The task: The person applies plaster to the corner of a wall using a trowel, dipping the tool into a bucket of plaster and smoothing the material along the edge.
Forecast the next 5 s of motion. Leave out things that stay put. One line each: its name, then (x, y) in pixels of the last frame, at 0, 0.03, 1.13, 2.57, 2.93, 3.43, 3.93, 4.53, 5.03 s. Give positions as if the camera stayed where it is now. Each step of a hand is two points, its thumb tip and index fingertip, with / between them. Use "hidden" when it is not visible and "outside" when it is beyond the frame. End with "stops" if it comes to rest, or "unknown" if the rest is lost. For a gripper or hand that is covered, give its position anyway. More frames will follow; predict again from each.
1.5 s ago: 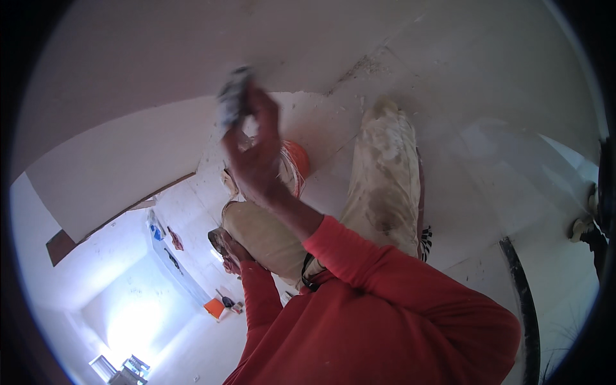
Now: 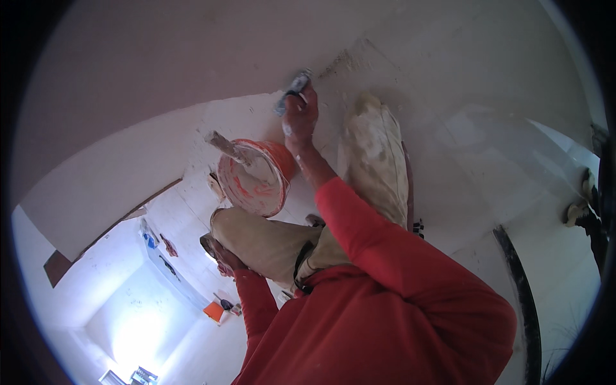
small grey-blue smoothing pad: (295, 90) (289, 91) (266, 129) (310, 65) (284, 54) (270, 57) (289, 55) (306, 67) (291, 67)
orange plaster bucket: (255, 176) (255, 176) (232, 192) (220, 197) (218, 199) (218, 201) (217, 200) (215, 203) (213, 203)
left hand: (212, 240)/(216, 230) (212, 243)/(215, 233) (238, 167)/(226, 159) (201, 170)/(207, 173) (200, 173)/(206, 175) (201, 175)/(206, 178) stops
right hand: (291, 96)/(303, 78) (282, 100)/(296, 80) (277, 126)/(260, 114) (312, 62)/(311, 61) (285, 48)/(281, 48) (255, 46)/(266, 56) (289, 48)/(287, 50) (298, 63)/(302, 60) (279, 64)/(293, 61)

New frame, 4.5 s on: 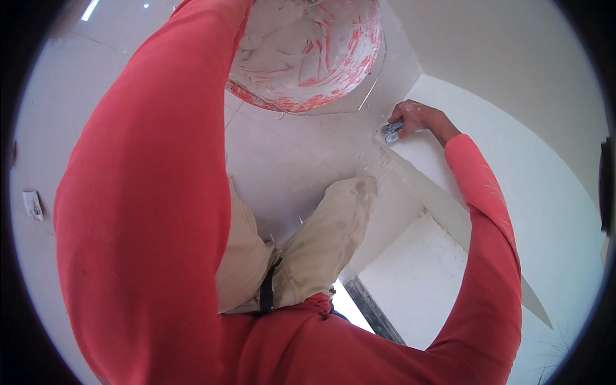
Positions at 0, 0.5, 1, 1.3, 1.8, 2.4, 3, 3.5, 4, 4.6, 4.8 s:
small grey-blue smoothing pad: (392, 131) (422, 165) (432, 173) (447, 178) (401, 141) (390, 135) (419, 170) (419, 158) (447, 182) (377, 187) (368, 159)
orange plaster bucket: (300, 50) (303, 52) (304, 50) (299, 49) (300, 50) (303, 51) (302, 49) (303, 48) (302, 44) (297, 24) (276, 15)
right hand: (403, 135)/(393, 120) (433, 171)/(422, 160) (447, 182)/(432, 167) (463, 189)/(447, 172) (405, 155)/(408, 135) (402, 142)/(391, 123) (435, 175)/(418, 161) (436, 166)/(419, 148) (461, 191)/(446, 171) (370, 188)/(386, 189) (368, 154)/(375, 165)

